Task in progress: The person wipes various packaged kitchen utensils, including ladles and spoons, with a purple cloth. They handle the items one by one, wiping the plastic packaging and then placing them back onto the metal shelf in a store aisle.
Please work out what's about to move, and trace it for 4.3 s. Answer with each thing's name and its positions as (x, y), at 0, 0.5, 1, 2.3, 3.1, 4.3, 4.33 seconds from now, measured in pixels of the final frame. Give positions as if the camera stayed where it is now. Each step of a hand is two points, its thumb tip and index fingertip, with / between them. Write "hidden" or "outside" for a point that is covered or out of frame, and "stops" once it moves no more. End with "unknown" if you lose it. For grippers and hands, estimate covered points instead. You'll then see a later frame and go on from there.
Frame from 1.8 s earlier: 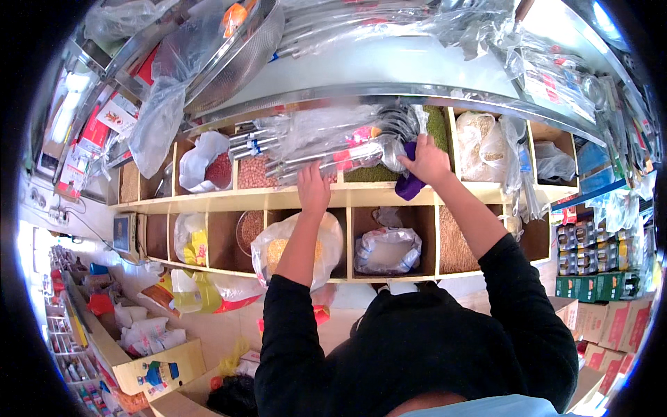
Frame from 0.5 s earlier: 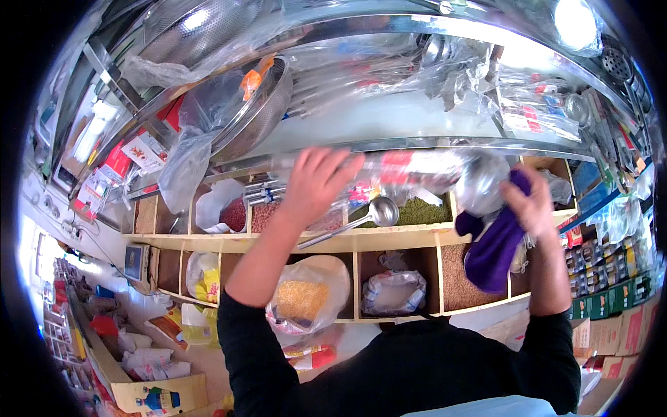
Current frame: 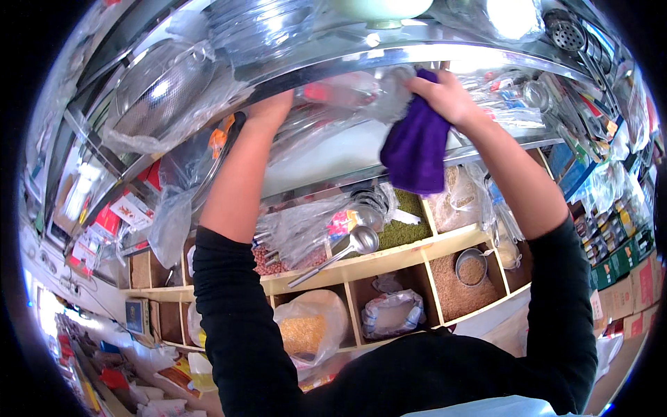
purple cloth: (417, 144) (389, 105) (495, 246) (550, 257) (538, 236) stops
bundle of wrapped ladles with red labels: (333, 94) (326, 88) (313, 94) hidden (316, 84) stops
wrapped ladle with red and white label: (495, 116) (495, 116) (495, 116) (487, 136) (512, 201) (471, 226) (464, 228)
left hand: (293, 69)/(281, 56) (281, 72)/(268, 59) (351, 80)/(347, 68) (487, 142)/(489, 126) (511, 221)/(518, 201) (483, 237)/(479, 232) (475, 237)/(469, 228)
right hand: (409, 82)/(416, 87) (405, 53)/(400, 54) (515, 207)/(501, 212) (562, 249)/(547, 239) (540, 237)/(514, 220) (512, 213)/(506, 209) (518, 209)/(511, 206)

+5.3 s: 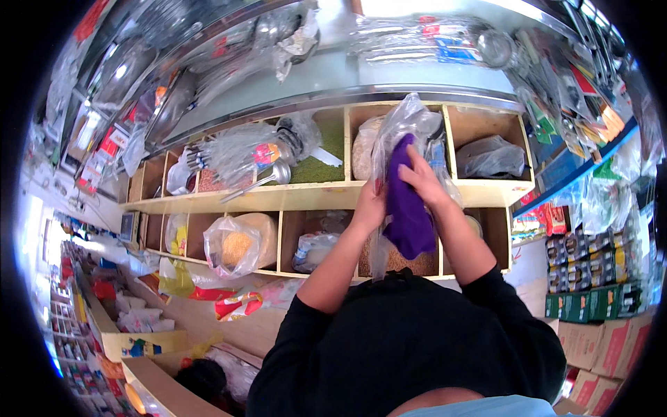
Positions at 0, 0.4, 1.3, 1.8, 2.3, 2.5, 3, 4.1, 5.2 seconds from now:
purple cloth: (406, 203) (418, 178) (395, 247) (429, 267) (443, 279) (438, 276) (432, 271) (356, 258) (359, 264)
wrapped ladle with red and white label: (388, 172) (410, 155) (360, 183) (392, 173) (417, 161) (401, 162) (415, 173) (204, 125) (233, 58)
steel ladle in clear plastic sleeve: (418, 147) (418, 147) (418, 147) (418, 147) (412, 157) (411, 161) (420, 177) (207, 126) hidden
left hand: (390, 183)/(393, 176) (395, 224)/(398, 216) (364, 193)/(370, 190) (399, 163)/(400, 167) (423, 150)/(422, 154) (408, 156)/(406, 159) (416, 166)/(412, 168) (199, 134)/(202, 130) (217, 37)/(215, 33)
right hand: (394, 162)/(393, 151) (417, 132)/(416, 132) (380, 243)/(388, 225) (427, 265)/(430, 252) (439, 276)/(444, 266) (435, 274)/(441, 262) (430, 270)/(433, 255) (351, 264)/(362, 251) (353, 271)/(365, 261)

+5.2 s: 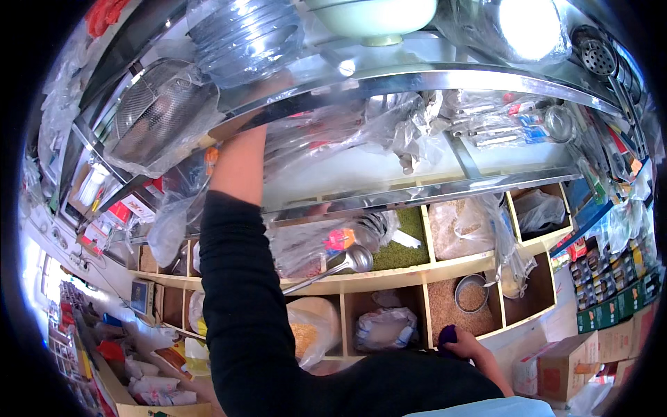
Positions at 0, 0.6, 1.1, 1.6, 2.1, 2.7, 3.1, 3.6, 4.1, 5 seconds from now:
purple cloth: (447, 338) (446, 337) (508, 315) (537, 324) (551, 311) (530, 322) (607, 268) (565, 272) (573, 262) (599, 249)
wrapped ladle with red and white label: (307, 117) (329, 127) hidden hidden hidden hidden hidden hidden hidden hidden
wrapped ladle with blue label: (524, 122) (524, 122) (524, 122) (524, 122) (526, 136) (526, 105) (574, 233) (561, 271) (574, 273) (573, 267)
left hand: (288, 84)/(281, 78) (355, 88)/(347, 79) (466, 177)/(474, 157) (493, 140)/(492, 117) (490, 163)/(482, 137) (498, 145)/(482, 127) (538, 272)/(528, 258) (530, 316)/(528, 294) (543, 317)/(540, 298) (545, 301)/(543, 297)
right hand: (445, 346)/(451, 334) (445, 346)/(449, 333) (514, 318)/(511, 296) (547, 303)/(534, 299) (546, 300)/(540, 297) (527, 315)/(525, 307) (613, 255)/(615, 238) (567, 248)/(571, 236) (580, 248)/(594, 232) (581, 248)/(593, 235)

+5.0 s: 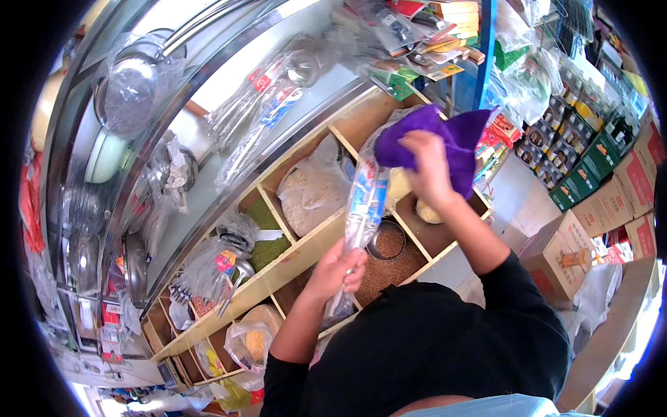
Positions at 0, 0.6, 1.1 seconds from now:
purple cloth: (443, 144) (442, 173) (403, 196)
wrapped ladle with blue label: (367, 200) (352, 196) (353, 182)
left hand: (358, 251)/(362, 245) (340, 252)/(331, 231) (353, 247)/(344, 230)
right hand: (414, 158)/(413, 137) (457, 143)/(442, 140) (407, 158)/(385, 160)

